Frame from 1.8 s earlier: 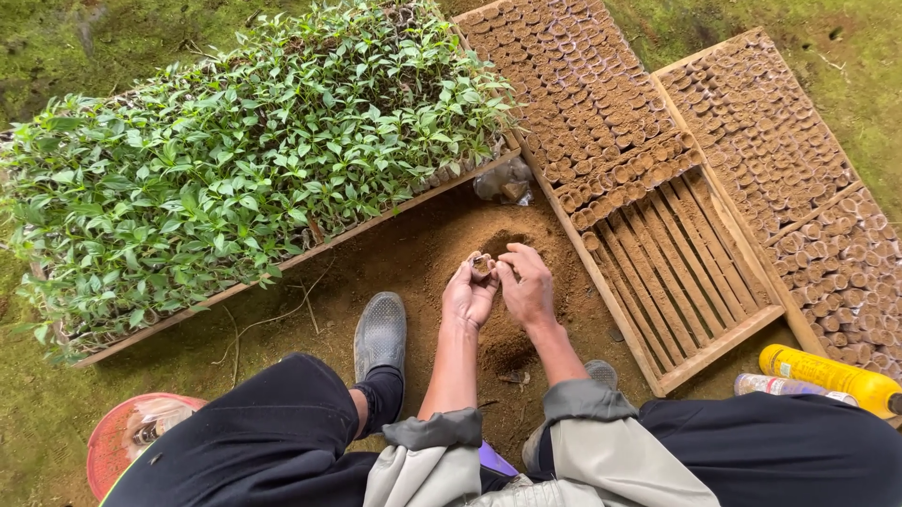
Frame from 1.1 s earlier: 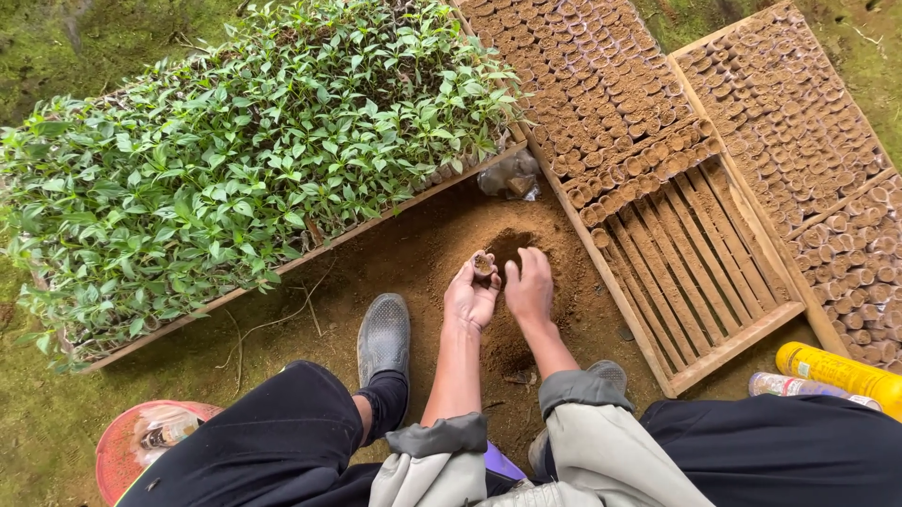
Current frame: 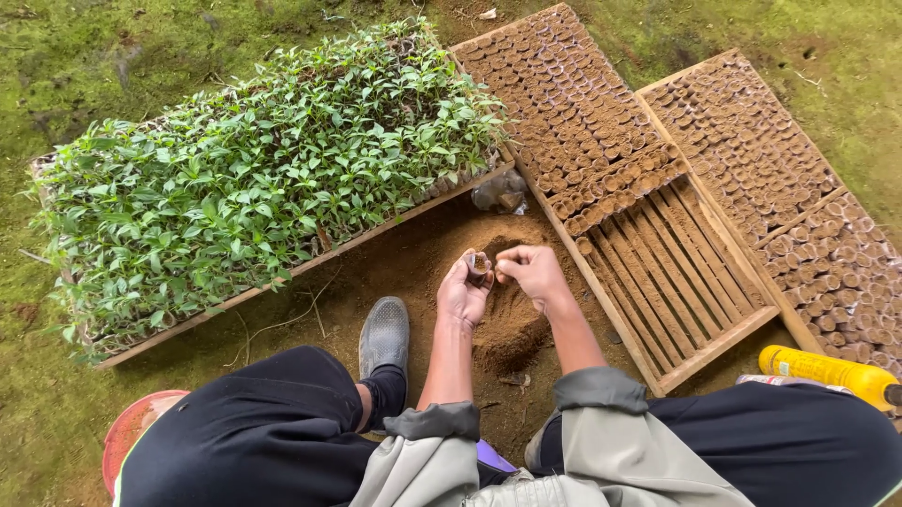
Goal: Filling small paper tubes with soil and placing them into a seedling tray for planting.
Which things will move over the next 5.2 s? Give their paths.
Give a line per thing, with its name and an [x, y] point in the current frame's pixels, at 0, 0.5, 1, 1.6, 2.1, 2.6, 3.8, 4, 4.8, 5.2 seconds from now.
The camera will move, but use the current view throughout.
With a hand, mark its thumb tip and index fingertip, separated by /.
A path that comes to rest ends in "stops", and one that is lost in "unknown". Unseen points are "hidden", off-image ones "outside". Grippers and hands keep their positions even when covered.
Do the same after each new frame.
right hand: [501, 263]/[500, 255] [491, 258]/[480, 250] [482, 255]/[490, 246] [487, 335]/[494, 330] [502, 270]/[501, 260] [491, 259]/[490, 248] [490, 327]/[492, 327] [495, 284]/[493, 277] [478, 262]/[486, 253] [484, 267]/[494, 257]

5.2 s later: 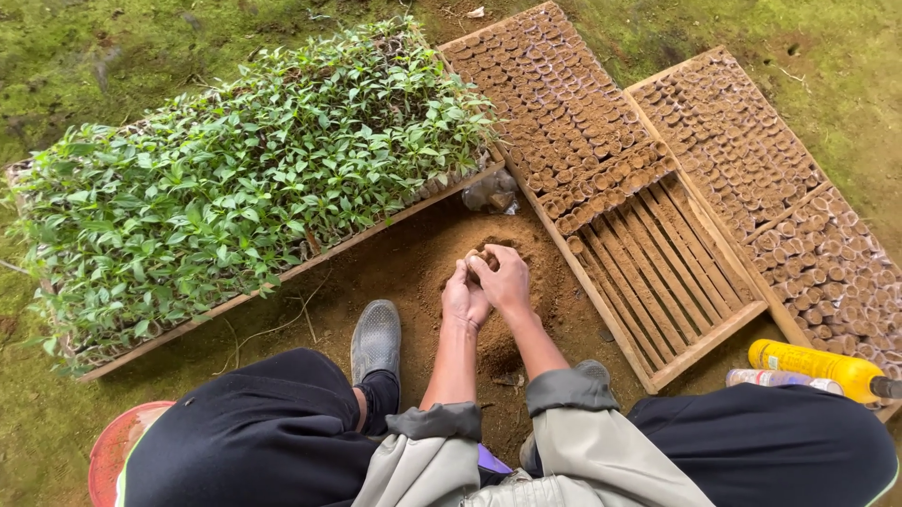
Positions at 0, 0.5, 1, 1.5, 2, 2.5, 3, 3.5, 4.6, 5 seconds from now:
small paper tube: [475, 262] [503, 268] [606, 248] [595, 237] [585, 230] stops
small paper tube: hidden hidden hidden hidden hidden hidden hidden hidden [488, 196] [511, 245]
left hand: [457, 259]/[470, 250] [479, 254]/[498, 260] [559, 246]/[558, 250] [559, 239]/[556, 247] [535, 246]/[541, 255] [484, 269]/[480, 270] [469, 249]/[474, 253] [441, 246]/[444, 245] [455, 244]/[459, 243] [480, 239]/[490, 242]
right hand: [473, 264]/[483, 254] [511, 256]/[516, 250] [601, 242]/[602, 238] [587, 236]/[589, 232] [600, 239]/[601, 235] [516, 269]/[512, 264] [499, 218]/[502, 220] [476, 214]/[475, 217] [488, 202]/[486, 197] [521, 241]/[529, 237]

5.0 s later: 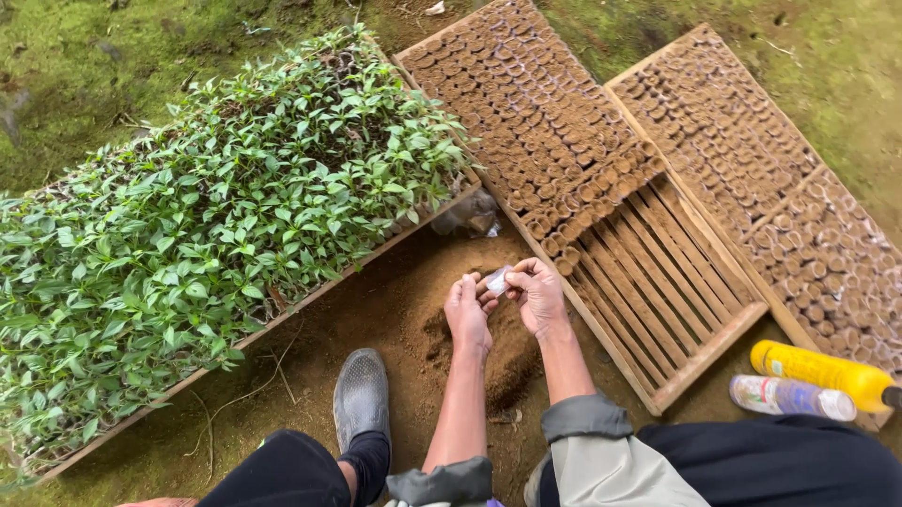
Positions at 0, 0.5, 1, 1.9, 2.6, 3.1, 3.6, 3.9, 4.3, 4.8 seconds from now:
small paper tube: [498, 280] [509, 293] [508, 298] [509, 308] [505, 301] [494, 303] [490, 304] [493, 302] [492, 301] [479, 308]
left hand: [464, 277]/[476, 277] [503, 298]/[486, 285] [507, 311]/[483, 287] [501, 313]/[481, 290] [511, 319]/[498, 295] [486, 299]/[490, 297] [477, 301]/[481, 301] [477, 307]/[477, 305] [500, 317]/[489, 303] [475, 313]/[475, 313]
right hand: [508, 275]/[516, 270] [523, 290]/[531, 280] [523, 299]/[528, 291] [518, 302]/[517, 302] [508, 307]/[508, 306] [500, 310]/[501, 306] [501, 313]/[499, 307] [503, 309]/[504, 304] [501, 310]/[497, 306] [493, 307]/[493, 303]

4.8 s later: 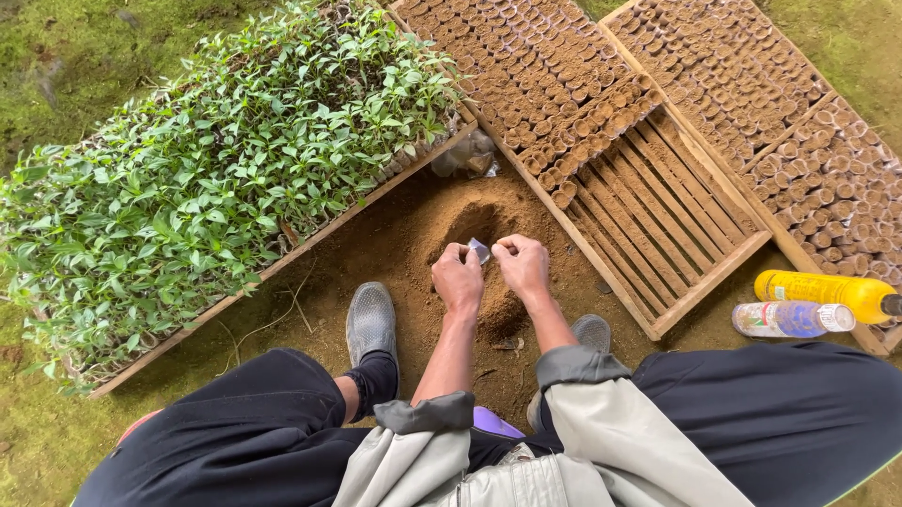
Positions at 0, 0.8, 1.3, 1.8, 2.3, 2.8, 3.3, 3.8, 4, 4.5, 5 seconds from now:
small paper tube: [479, 251] [451, 235] [452, 232] [468, 237] [478, 245] [476, 243] [479, 245] [478, 244] [479, 246] [478, 253] [472, 248]
left hand: [476, 256]/[476, 256] [450, 240]/[452, 241] [449, 241]/[450, 240] [468, 242]/[470, 242] [481, 248]/[483, 246] [479, 248]/[483, 247] [480, 248]/[485, 246] [480, 245]/[484, 243] [477, 245]/[482, 243] [459, 245]/[470, 253] [460, 241]/[468, 233]
right hand: [493, 251]/[493, 248] [510, 272]/[545, 263] [469, 244]/[497, 228] [485, 245]/[488, 237] [483, 246]/[484, 238] [487, 238]/[482, 232] [492, 249]/[481, 236] [491, 254]/[482, 246] [488, 253]/[483, 250] [487, 244]/[483, 242] [476, 259]/[470, 248]

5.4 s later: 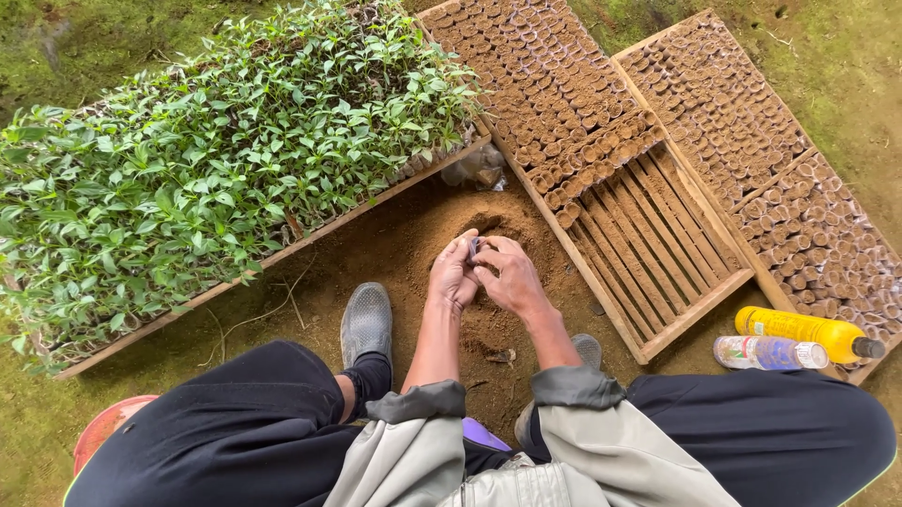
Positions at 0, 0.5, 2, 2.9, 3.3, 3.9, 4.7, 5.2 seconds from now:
left hand: [462, 239]/[470, 230] [451, 238]/[461, 228] [453, 243]/[459, 240] [455, 244]/[462, 239] [468, 250]/[468, 251] [462, 241]/[466, 238] stops
right hand: [477, 271]/[473, 264] [495, 249]/[494, 240] [486, 245]/[480, 234] [478, 259]/[475, 249] [480, 258]/[481, 256] [472, 264]/[468, 249] [480, 296]/[482, 291] [491, 244]/[489, 235]

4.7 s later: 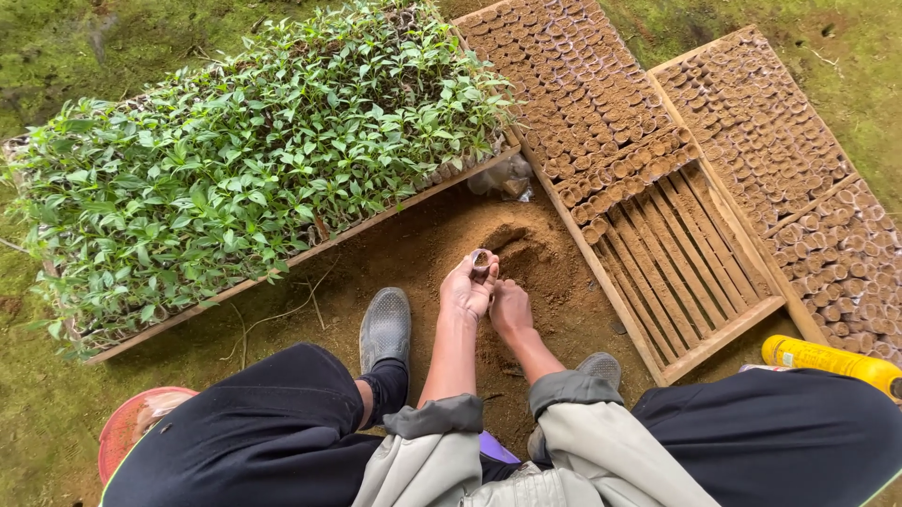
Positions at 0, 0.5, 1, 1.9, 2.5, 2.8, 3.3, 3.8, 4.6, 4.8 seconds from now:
right hand: [493, 307]/[496, 302] [509, 257]/[507, 248] [507, 252]/[501, 240] [509, 263]/[498, 253] [498, 310]/[500, 309] [510, 277]/[513, 269] [503, 254]/[493, 243] [496, 266]/[490, 254] [516, 256]/[509, 246] [517, 269]/[516, 263]

